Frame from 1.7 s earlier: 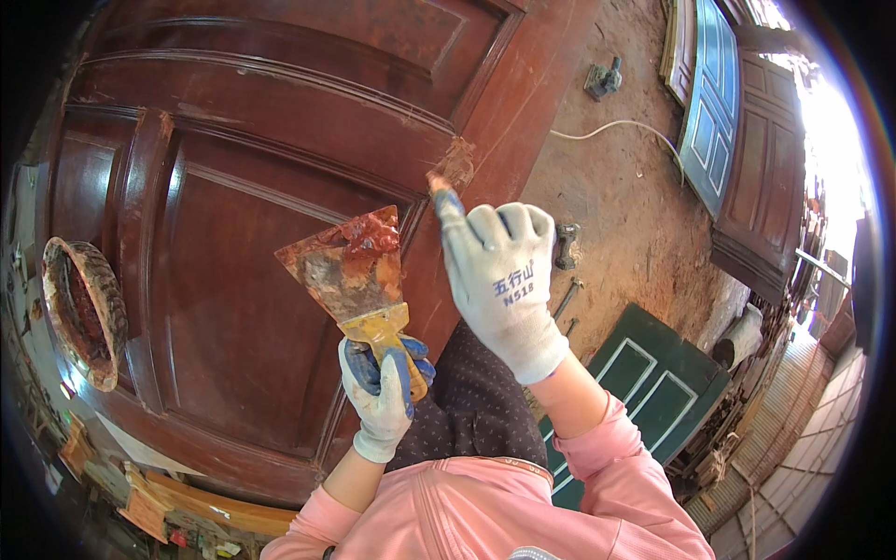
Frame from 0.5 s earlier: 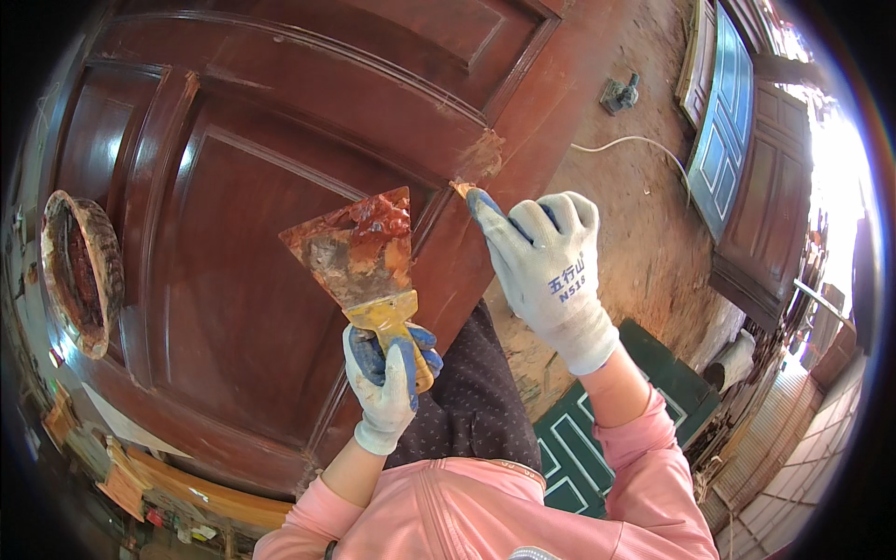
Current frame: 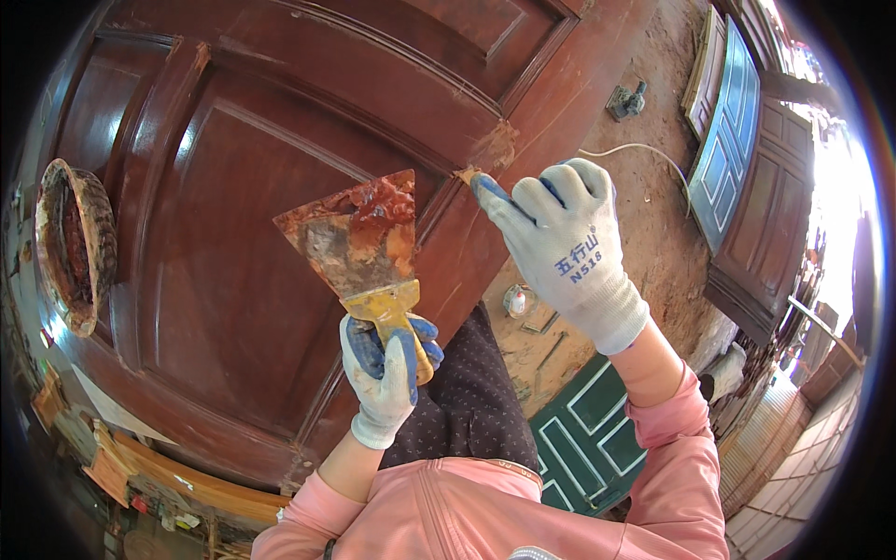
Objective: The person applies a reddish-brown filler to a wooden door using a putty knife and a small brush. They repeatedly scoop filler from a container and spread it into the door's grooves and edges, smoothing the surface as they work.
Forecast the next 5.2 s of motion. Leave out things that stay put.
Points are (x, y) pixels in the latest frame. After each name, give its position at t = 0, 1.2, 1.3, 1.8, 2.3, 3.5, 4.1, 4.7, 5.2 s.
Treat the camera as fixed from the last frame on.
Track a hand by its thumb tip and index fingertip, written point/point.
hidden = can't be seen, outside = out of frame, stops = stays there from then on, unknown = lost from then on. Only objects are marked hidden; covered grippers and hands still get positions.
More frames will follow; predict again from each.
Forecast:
wide putty knife with yellow handle: (370, 266) (368, 268) (367, 267) (370, 268) (376, 266) (389, 261) (376, 262) (371, 269) (365, 265)
small flat wooden filler applicator: (469, 176) (481, 174) (483, 170) (466, 174) (477, 164) (494, 164) (499, 172) (514, 164) (541, 120)
left hand: (401, 332)/(385, 312) (402, 330)/(384, 312) (402, 330)/(384, 311) (403, 329)/(384, 307) (410, 330)/(388, 303) (421, 323)/(405, 302) (410, 324)/(393, 299) (406, 326)/(387, 299) (398, 322)/(382, 303)
right hand: (517, 225)/(481, 192) (535, 205)/(497, 188) (537, 203)/(498, 186) (523, 210)/(488, 195) (527, 206)/(493, 178) (529, 191)/(516, 171) (531, 200)/(512, 180) (544, 185)/(532, 162) (563, 144)/(556, 121)

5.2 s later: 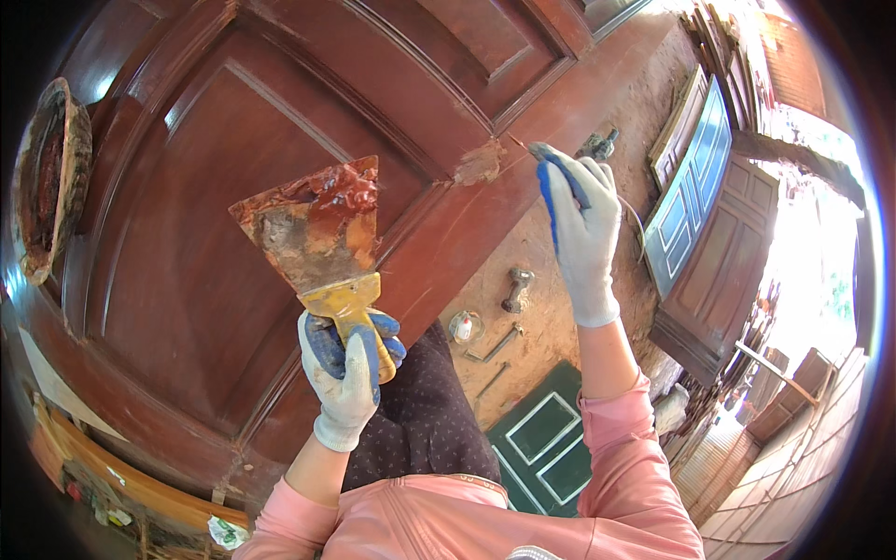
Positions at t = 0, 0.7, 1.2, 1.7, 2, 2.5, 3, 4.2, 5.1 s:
wide putty knife with yellow handle: (330, 263) (324, 269) (300, 270) (278, 309) (276, 320) (275, 320) (274, 320) (271, 323) (464, 269)
small flat wooden filler applicator: (525, 146) (515, 121) (494, 136) (469, 150) (466, 151) (468, 145) (461, 144) (475, 148) (484, 156)
left hand: (358, 326)/(342, 305) (355, 331)/(340, 311) (355, 311)/(336, 298) (340, 334)/(312, 322) (339, 338)/(318, 328) (342, 342)/(318, 331) (341, 341)/(326, 329) (340, 343)/(319, 332) (503, 315)/(481, 303)
right hand: (542, 172)/(538, 149) (550, 151)/(536, 117) (541, 145)/(511, 128) (526, 136)/(487, 140) (539, 132)/(485, 135) (526, 145)/(489, 137) (516, 126)/(482, 131) (523, 169)/(497, 145) (527, 181)/(505, 156)

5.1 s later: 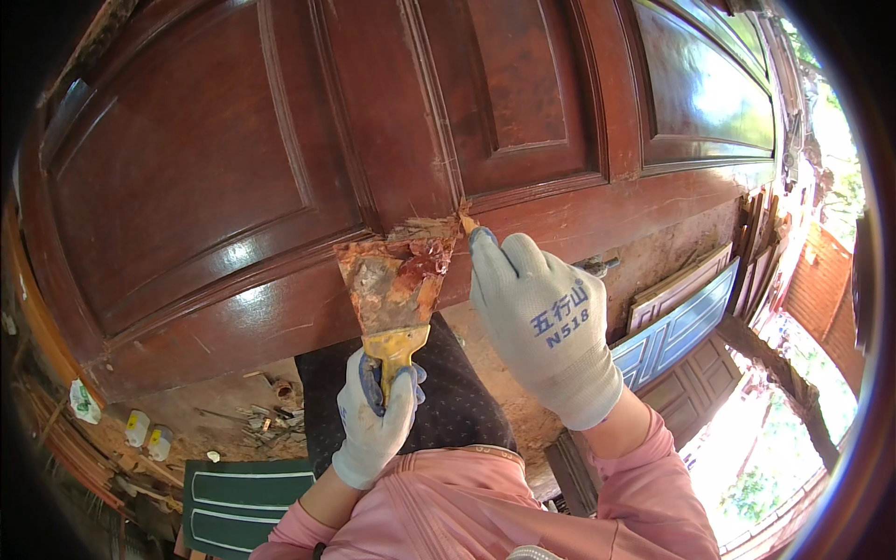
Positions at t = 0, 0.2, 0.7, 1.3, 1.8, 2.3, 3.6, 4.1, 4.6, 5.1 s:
wide putty knife with yellow handle: (395, 311) (392, 305) (391, 295) (391, 295) (381, 296) (374, 298) (365, 301) (353, 300) (338, 301) (326, 297)
small flat wooden filler applicator: (469, 224) (476, 214) (473, 223) (466, 219) (463, 200) (461, 200) (471, 212) (463, 224) stops
left hand: (405, 372)/(392, 349) (402, 364)/(388, 342) (395, 357)/(385, 334) (391, 363)/(386, 338) (385, 364)/(376, 339) (379, 365)/(370, 340) (371, 364)/(365, 338) (363, 362)/(356, 339) (354, 362)/(345, 340) (345, 357)/(337, 338)
right hand: (494, 269)/(488, 235) (499, 262)/(490, 226) (504, 281)/(493, 233) (502, 250)/(494, 221) (499, 210)/(494, 194) (493, 200)/(493, 188) (494, 263)/(484, 230) (489, 273)/(479, 240) (486, 271)/(477, 237) (490, 265)/(474, 230)

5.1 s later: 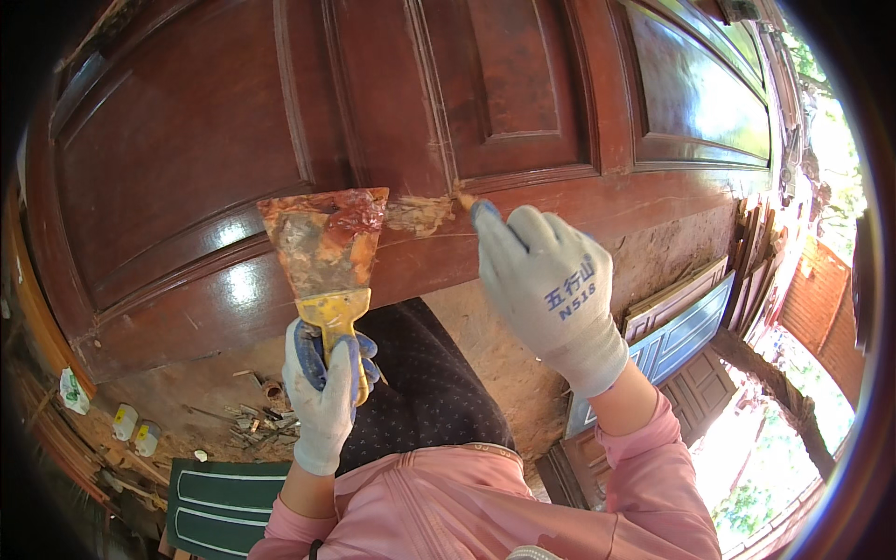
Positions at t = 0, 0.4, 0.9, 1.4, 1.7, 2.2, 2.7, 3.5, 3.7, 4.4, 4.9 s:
wide putty knife with yellow handle: (329, 276) (327, 274) (327, 273) (325, 271) (323, 270) (319, 270) (310, 269) (301, 261) (304, 258) (280, 253) (347, 224)
small flat wooden filler applicator: (468, 202) (469, 196) (464, 207) (463, 203) (467, 195) (471, 197) (463, 188) (455, 191) (451, 192) (443, 213) (446, 170)
left hand: (344, 338)/(337, 319) (341, 335)/(332, 316) (340, 334)/(332, 316) (339, 333)/(331, 316) (337, 332)/(331, 318) (336, 332)/(328, 315) (326, 331)/(320, 316) (318, 322)/(311, 306) (320, 321)/(313, 305) (303, 312)/(298, 298) (356, 293)/(345, 265)
right hand: (496, 247)/(482, 210) (488, 260)/(481, 211) (490, 262)/(478, 218) (483, 262)/(476, 221) (493, 254)/(481, 213) (526, 237)/(498, 202) (518, 205)/(489, 190) (525, 211)/(474, 189) (522, 216)/(473, 193) (493, 262)/(469, 224) (490, 211)/(473, 162)

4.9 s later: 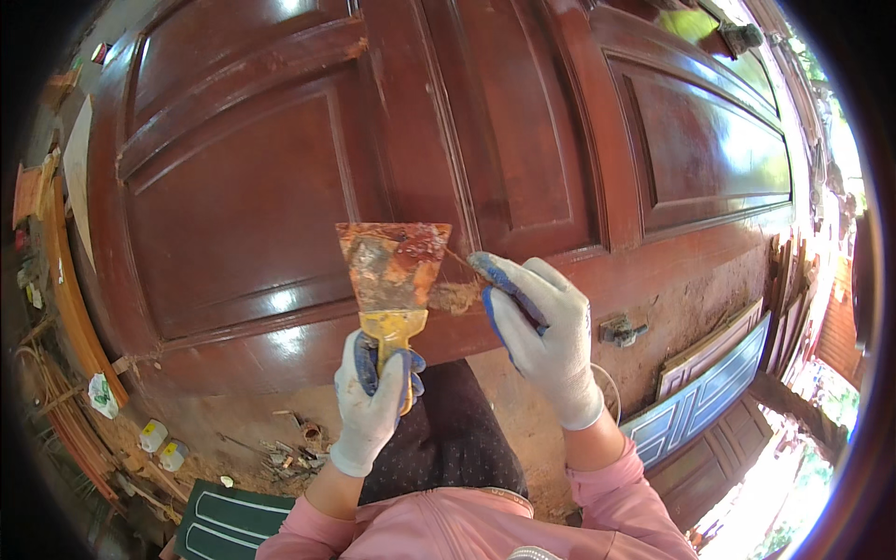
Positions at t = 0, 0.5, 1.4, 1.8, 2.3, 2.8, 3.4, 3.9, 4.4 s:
wide putty knife with yellow handle: (392, 298) (380, 250) (364, 213) (370, 215) (293, 198) stops
small flat wooden filler applicator: (466, 263) (437, 209) (393, 164) (383, 173) (381, 65) (377, 74) (386, 73) (377, 81) (384, 70)
left hand: (397, 352)/(389, 330) (377, 305)/(376, 285) (352, 270)/(357, 252) (360, 276)/(360, 251) (293, 250)/(298, 233) (292, 252)/(292, 235) (295, 258)/(297, 237) stops
right hand: (500, 294)/(486, 257) (470, 239)/(456, 203) (418, 203)/(407, 167) (398, 209)/(390, 176) (400, 76)/(409, 52) (387, 91)/(385, 66) (398, 91)/(381, 64) (402, 97)/(386, 79) (396, 84)/(383, 68)

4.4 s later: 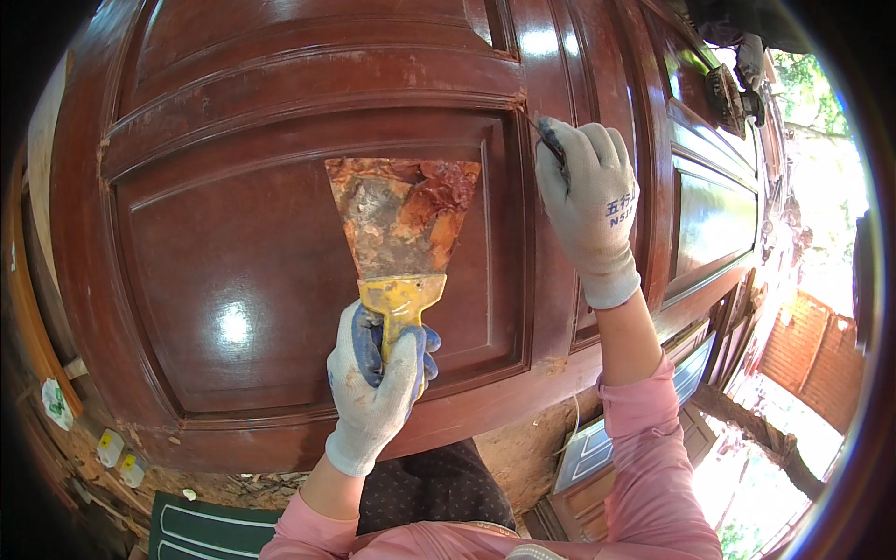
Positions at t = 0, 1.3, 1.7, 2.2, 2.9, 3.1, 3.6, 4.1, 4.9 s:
wide putty knife with yellow handle: (402, 259) (405, 265) (404, 260) (401, 254) (398, 256) (392, 255) (384, 251) stops
small flat wooden filler applicator: (536, 127) (530, 118) (515, 120) (514, 121) (539, 118) (527, 112) (535, 126) (514, 116) (516, 118)
left hand: (408, 332)/(400, 304) (413, 339)/(403, 311) (411, 333)/(399, 307) (410, 330)/(401, 302) (406, 326)/(393, 299) (404, 327)/(393, 298) (399, 322)/(387, 295) stops
right hand: (543, 146)/(542, 128) (559, 134)/(551, 121) (544, 130)/(536, 116) (545, 129)/(532, 117) (570, 128)/(555, 106) (554, 123)/(542, 101) (552, 145)/(553, 130) (519, 133)/(524, 126) (523, 137)/(527, 122)

